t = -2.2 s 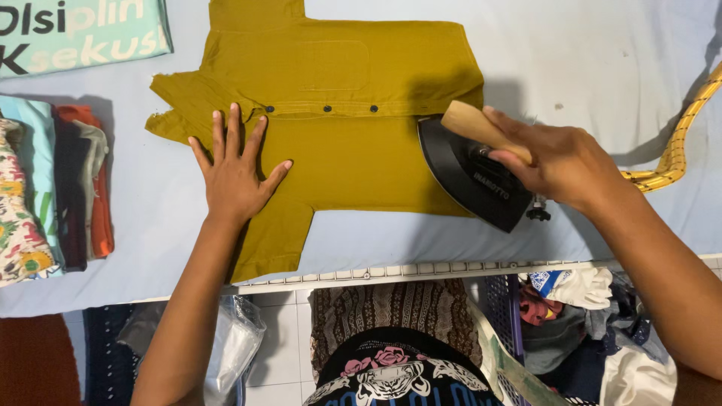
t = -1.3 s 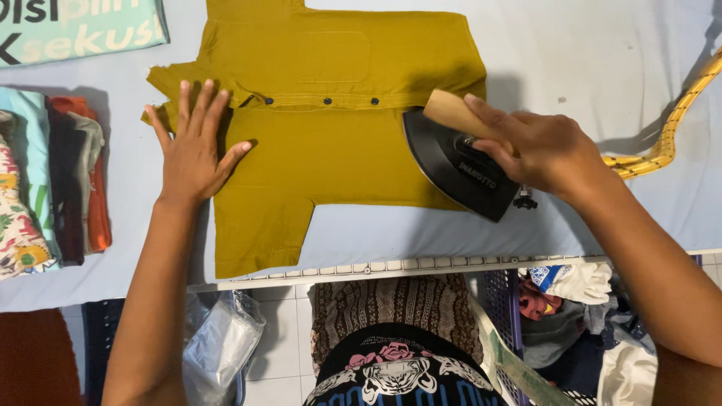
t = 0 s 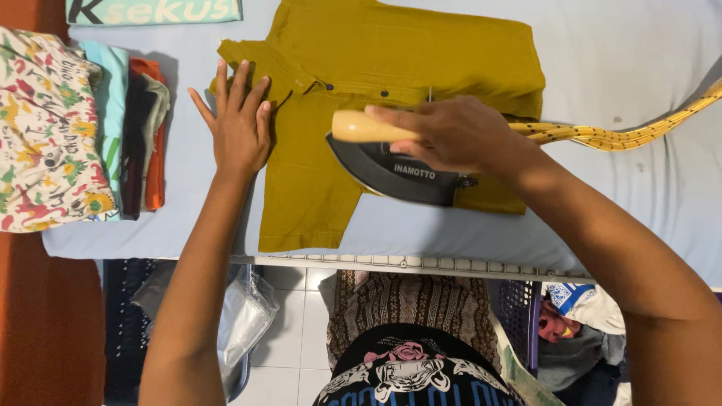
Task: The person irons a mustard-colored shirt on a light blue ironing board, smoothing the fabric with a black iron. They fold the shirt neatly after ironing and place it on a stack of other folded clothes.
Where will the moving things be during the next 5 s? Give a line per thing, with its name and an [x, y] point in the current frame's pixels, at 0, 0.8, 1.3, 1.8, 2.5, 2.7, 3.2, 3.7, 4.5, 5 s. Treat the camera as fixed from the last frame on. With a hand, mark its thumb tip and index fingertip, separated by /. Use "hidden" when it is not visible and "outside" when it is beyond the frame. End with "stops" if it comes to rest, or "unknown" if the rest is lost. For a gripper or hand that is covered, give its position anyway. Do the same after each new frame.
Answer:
black iron with wooden handle: [397, 161] [327, 145] [467, 150] [543, 185] [567, 185] [563, 168] [579, 180] [660, 112] [673, 103] [673, 103]
mustard button-up shirt: [380, 104] [380, 104] [380, 104] [380, 104] [380, 104] [380, 104] [380, 104] [376, 115] [376, 106] outside
left hand: [265, 101]/[267, 82] [254, 127]/[195, 65] [314, 156]/[316, 112] [351, 129]/[339, 84] [383, 149]/[373, 86] [383, 147]/[373, 84] [384, 149]/[374, 87] [276, 71]/[260, 40] outside unknown
right hand: [394, 153]/[373, 110] [298, 136]/[265, 91] [452, 133]/[446, 80] [550, 195]/[528, 159] [577, 201]/[559, 161] [572, 171]/[569, 121] [590, 191]/[577, 147] [677, 102]/outside [509, 6]/[513, 5] outside

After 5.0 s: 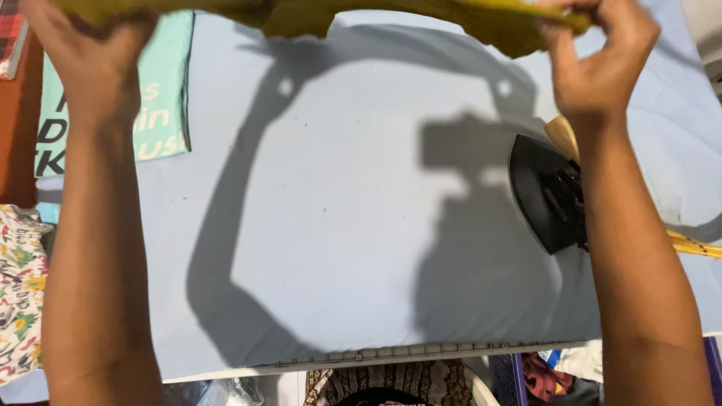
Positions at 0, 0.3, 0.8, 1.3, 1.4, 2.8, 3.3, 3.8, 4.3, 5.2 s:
black iron with wooden handle: [558, 192] [558, 192] [558, 192] [558, 192] [558, 192] [569, 186] [494, 192] [464, 134] [412, 134] [300, 122]
mustard button-up shirt: [327, 11] [356, 136] [353, 163] [354, 170] [353, 169] [351, 178] stops
right hand: [553, 35]/[552, 36] [475, 193]/[471, 187] [487, 221]/[480, 213] [334, 202]/[329, 182] [308, 197]/[302, 173] [570, 161]/[602, 146] [493, 160]/[506, 137] [470, 111]/[483, 89] [425, 120]/[429, 94] [324, 85]/[340, 72]

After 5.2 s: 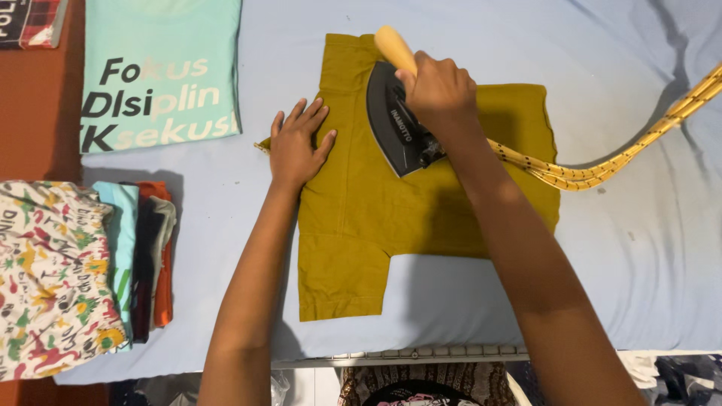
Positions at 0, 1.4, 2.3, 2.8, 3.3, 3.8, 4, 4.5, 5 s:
black iron with wooden handle: [404, 115] [373, 69] [406, 117] [392, 124] [431, 179] [506, 142] [547, 119] [559, 187] [555, 219]
left hand: [333, 132]/[325, 107] [321, 128]/[320, 114] [310, 136]/[306, 117] [310, 121]/[305, 116] [305, 122]/[300, 119] [312, 122]/[314, 111] [311, 120]/[316, 109] [316, 123]/[308, 99] [366, 187]/[352, 142]
right hand: [401, 75]/[418, 61] [358, 31]/[363, 21] [397, 91]/[402, 81] [385, 97]/[389, 78] [397, 155]/[390, 138] [484, 113]/[506, 101] [537, 82]/[565, 75] [532, 166]/[531, 154] [535, 211]/[534, 201]

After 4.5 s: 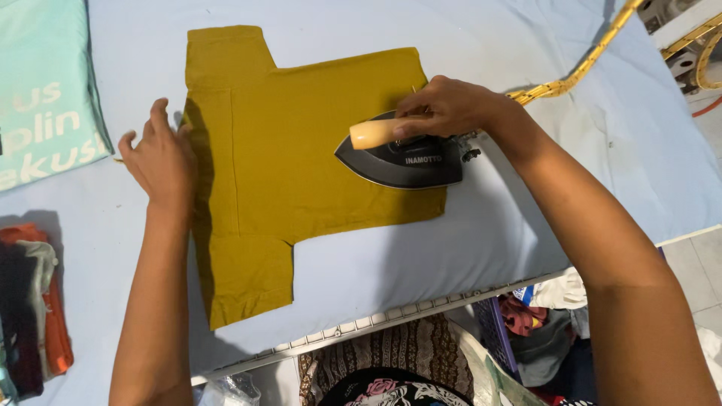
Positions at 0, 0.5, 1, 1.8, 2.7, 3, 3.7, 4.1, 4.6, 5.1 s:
black iron with wooden handle: [403, 152] [409, 183] [367, 196] [273, 200] [286, 233] [283, 263] [288, 223] [295, 193] [267, 192] [247, 150]
left hand: [192, 132]/[175, 108] [255, 187]/[231, 145] [243, 182]/[225, 144] [158, 178]/[150, 159] [207, 242]/[200, 252] [142, 221]/[148, 213] [196, 222]/[186, 183] [206, 213]/[187, 185] [227, 219]/[190, 196] [220, 223]/[206, 198]
right hand: [397, 136]/[402, 124] [408, 179]/[414, 168] [358, 188]/[379, 178] [239, 184]/[263, 167] [258, 223]/[279, 200] [257, 277]/[273, 247] [258, 205]/[285, 187] [269, 173]/[293, 153] [250, 176]/[253, 145] [221, 127]/[229, 106]

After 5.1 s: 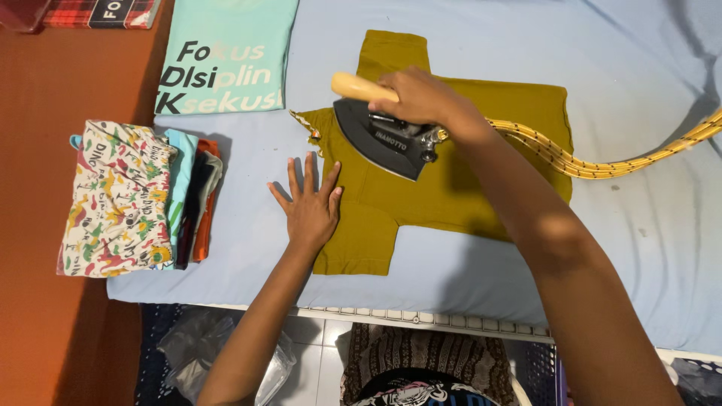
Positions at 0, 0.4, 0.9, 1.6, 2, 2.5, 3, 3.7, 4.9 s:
black iron with wooden handle: [384, 133] [366, 134] [403, 183] [513, 166] [531, 219] [569, 139] [547, 162] [534, 106] [405, 97]
left hand: [338, 189]/[332, 165] [333, 190]/[322, 166] [329, 188]/[318, 154] [403, 137]/[391, 97] [394, 139]/[379, 102] [397, 135]/[381, 101] [394, 136]/[377, 102] [384, 127]/[361, 99] [338, 131]/[327, 108]
right hand: [372, 108]/[382, 93] [354, 106]/[365, 92] [415, 166]/[407, 141] [536, 152]/[528, 133] [554, 213]/[545, 189] [604, 125]/[614, 108] [581, 144]/[590, 131] [558, 87]/[560, 65] [391, 78]/[394, 60]

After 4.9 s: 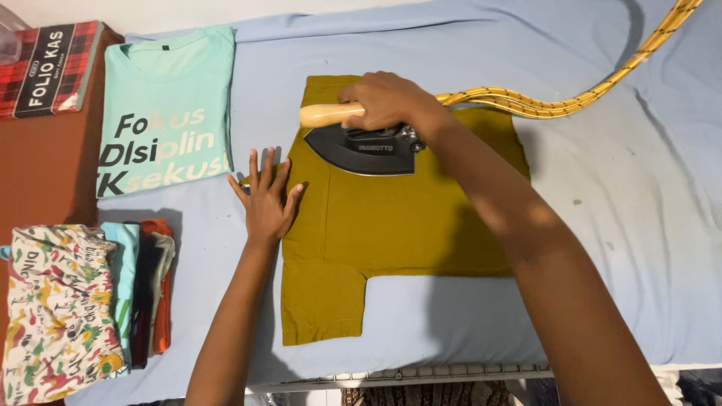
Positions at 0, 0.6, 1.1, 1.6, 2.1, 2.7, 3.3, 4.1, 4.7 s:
black iron with wooden handle: [364, 142] [420, 147] [511, 169] [469, 149] [463, 216] [431, 169] [406, 226] [371, 185] [346, 155]
left hand: [302, 183]/[287, 161] [292, 182]/[285, 162] [297, 179]/[291, 160] [294, 179]/[289, 161] [295, 180]/[290, 163] [295, 181]/[290, 160] [296, 180]/[292, 161] [290, 180]/[291, 161] [280, 181]/[283, 159]
right hand: [348, 127]/[348, 108] [411, 126]/[414, 108] [512, 150]/[513, 137] [470, 125]/[478, 108] [461, 210]/[455, 188] [429, 145]/[439, 122] [399, 217]/[414, 200] [363, 165]/[367, 143] [332, 127]/[332, 100]

